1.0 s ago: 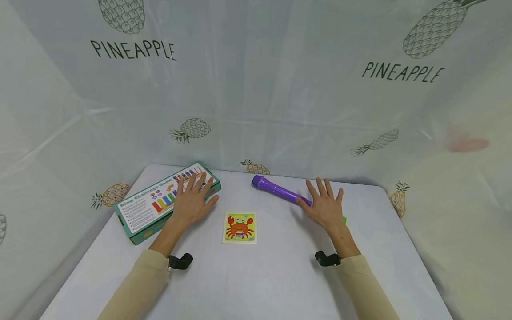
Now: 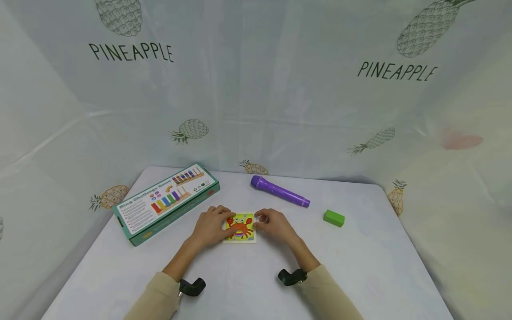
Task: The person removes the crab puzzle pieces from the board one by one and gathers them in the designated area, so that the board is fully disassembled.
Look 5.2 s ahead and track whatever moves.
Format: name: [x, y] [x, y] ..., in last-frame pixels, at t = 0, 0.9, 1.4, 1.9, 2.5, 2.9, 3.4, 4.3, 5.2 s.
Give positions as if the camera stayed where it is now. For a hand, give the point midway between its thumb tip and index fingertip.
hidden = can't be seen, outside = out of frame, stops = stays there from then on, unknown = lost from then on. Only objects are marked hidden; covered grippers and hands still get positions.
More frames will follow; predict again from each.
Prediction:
yellow puzzle piece with red crab claw: [249, 220] [249, 220] [249, 220] [249, 220] [249, 220] [248, 220] [249, 220] [250, 220] [271, 215]
right hand: [255, 223] [251, 224] [251, 224] [251, 224] [252, 223] [252, 223] [252, 223] [251, 221] [276, 214]

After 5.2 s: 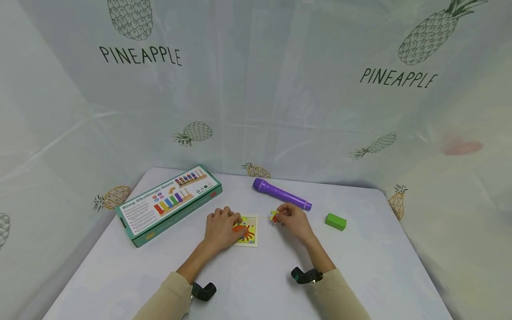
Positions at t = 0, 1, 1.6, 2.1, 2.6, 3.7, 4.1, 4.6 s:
yellow puzzle piece with red crab claw: [274, 217] [297, 223] stops
right hand: [279, 216] [303, 222] [302, 223] [302, 222] [302, 222] [265, 220] [250, 227] [248, 227]

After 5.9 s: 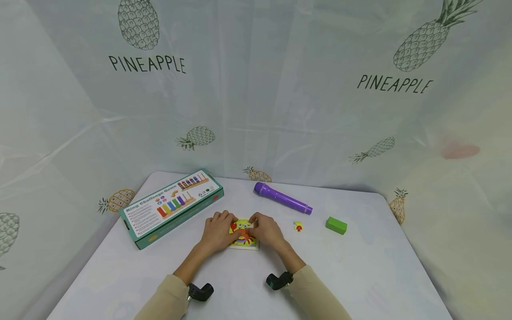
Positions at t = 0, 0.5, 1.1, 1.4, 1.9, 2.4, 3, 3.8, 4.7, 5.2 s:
yellow puzzle piece with crab eyes: [242, 224] [242, 224] [243, 224] [244, 223] [266, 220] [281, 224] stops
right hand: [249, 229] [249, 227] [249, 228] [251, 225] [273, 222] [289, 226] [291, 227] [293, 222] [278, 226] [247, 228]

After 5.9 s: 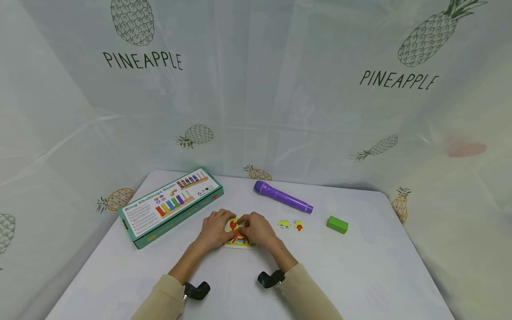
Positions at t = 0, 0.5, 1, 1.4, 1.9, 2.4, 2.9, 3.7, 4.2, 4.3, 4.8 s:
yellow puzzle piece with red crab claw: [233, 224] [233, 225] [233, 224] [233, 224] [246, 217] [265, 218] [271, 224] stops
right hand: [238, 230] [238, 225] [238, 223] [237, 222] [251, 217] [269, 217] [274, 223] [274, 224] [274, 223] [273, 223] [268, 223]

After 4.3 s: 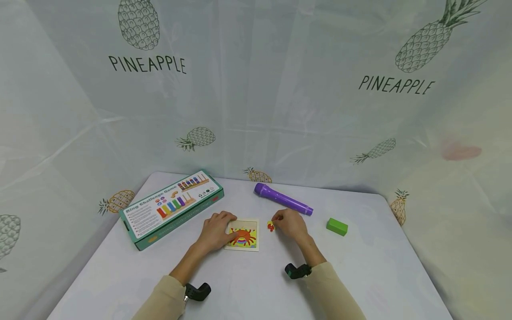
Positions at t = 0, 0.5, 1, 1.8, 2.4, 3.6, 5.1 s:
yellow puzzle piece with crab legs: [251, 235] [251, 235] [251, 235] [251, 235] [252, 234] [252, 232] [300, 239]
left hand: [238, 229] [239, 230] [241, 234] [240, 236] [240, 236] [244, 240] [244, 240]
right hand: [274, 225] [269, 225] [257, 239] [254, 240] [254, 239] [257, 232] [304, 238]

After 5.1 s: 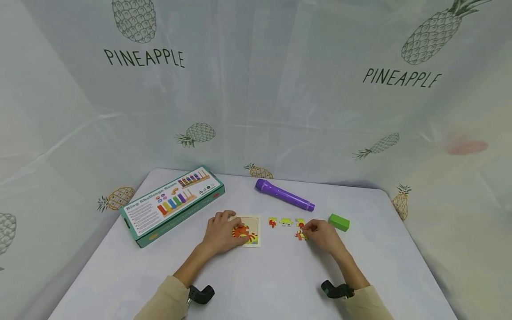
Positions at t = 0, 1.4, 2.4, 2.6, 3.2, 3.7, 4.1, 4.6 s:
puzzle piece with orange crab body: [242, 231] [242, 231] [242, 231] [242, 231] [241, 231] [242, 230] [243, 230] [254, 229]
right hand: [306, 235] [270, 231] [244, 232] [244, 232] [244, 230] [244, 228] [246, 228] [256, 228]

